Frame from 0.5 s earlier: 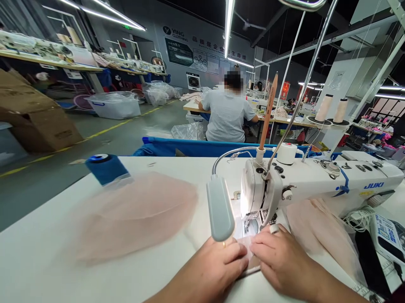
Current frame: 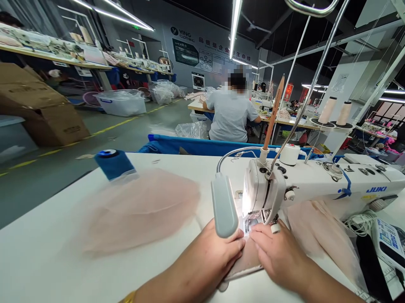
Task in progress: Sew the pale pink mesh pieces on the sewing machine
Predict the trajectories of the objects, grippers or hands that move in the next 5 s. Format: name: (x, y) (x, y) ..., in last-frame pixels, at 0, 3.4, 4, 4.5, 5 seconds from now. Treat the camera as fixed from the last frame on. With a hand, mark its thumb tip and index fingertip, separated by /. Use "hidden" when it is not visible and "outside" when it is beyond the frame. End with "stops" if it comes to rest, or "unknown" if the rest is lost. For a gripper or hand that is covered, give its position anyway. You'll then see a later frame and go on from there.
pale pink mesh piece: (247, 241) (238, 265) (245, 257) (245, 252) (246, 253)
left hand: (241, 240)/(248, 251) (198, 245)/(175, 287) (244, 248)/(232, 261) (245, 247)/(234, 260) (249, 250)/(246, 267)
right hand: (261, 246)/(248, 242) (257, 298)/(251, 302) (249, 269)/(250, 250) (250, 252)/(253, 256) (250, 252)/(252, 255)

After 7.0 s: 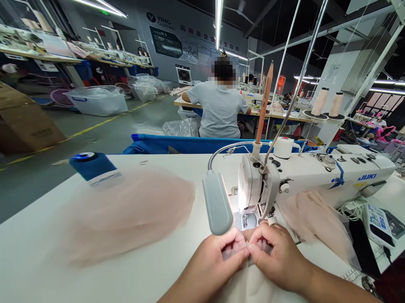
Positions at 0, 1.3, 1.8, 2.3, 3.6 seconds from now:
pale pink mesh piece: (247, 251) (250, 245) (245, 247) (246, 233) (246, 252)
right hand: (253, 248)/(255, 253) (256, 227)/(248, 234) (251, 287)/(249, 261) (261, 226)/(253, 234) (244, 274)/(258, 261)

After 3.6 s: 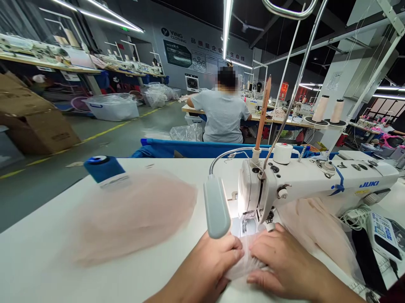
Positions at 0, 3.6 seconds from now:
pale pink mesh piece: (246, 259) (246, 247)
right hand: (242, 282)/(257, 270) (256, 252)/(258, 260)

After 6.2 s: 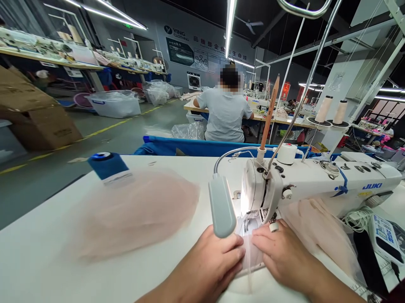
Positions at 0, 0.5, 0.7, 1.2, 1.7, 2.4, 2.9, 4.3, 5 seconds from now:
pale pink mesh piece: (250, 253) (248, 254) (248, 254) (246, 249) (245, 240) (249, 245) (247, 242) (225, 262) (236, 262)
left hand: (238, 255)/(243, 264) (237, 262)/(240, 277) (233, 254)/(237, 270) (235, 264)/(245, 250) (239, 237)/(242, 248) (235, 251)/(243, 263) unknown
right hand: (267, 250)/(254, 253) (261, 261)/(250, 267) (261, 256)/(249, 260) (253, 250)/(255, 257) (256, 239)/(253, 250) (259, 251)/(254, 254) (258, 249)/(249, 250) (245, 273)/(231, 266) (246, 278)/(245, 284)

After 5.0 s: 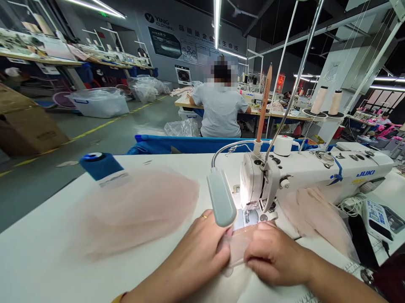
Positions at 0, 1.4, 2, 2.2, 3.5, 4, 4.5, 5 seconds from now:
pale pink mesh piece: (238, 250) (242, 240) (241, 242) (241, 243) (246, 244) (243, 246) (241, 233) (247, 243)
left hand: (222, 242)/(225, 242) (247, 239)/(238, 252) (245, 242)/(245, 239) (243, 241)/(239, 247) (237, 232)/(241, 240) (245, 280)/(241, 249) unknown
right hand: (248, 263)/(248, 268) (250, 239)/(253, 243) (251, 240)/(253, 245) (251, 239)/(252, 244) (259, 229)/(249, 226) (259, 242)/(249, 243) (255, 226)/(250, 233) (258, 242)/(259, 253)

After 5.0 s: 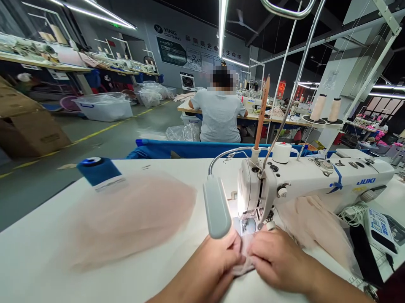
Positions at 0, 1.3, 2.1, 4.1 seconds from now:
pale pink mesh piece: (244, 255) (246, 242) (239, 253) (247, 240)
left hand: (235, 257)/(235, 276) (239, 248)/(240, 256) (230, 235)/(226, 247) (235, 250)/(245, 258)
right hand: (255, 254)/(256, 266) (263, 243)/(253, 249) (264, 238)/(251, 236) (265, 243)/(254, 243)

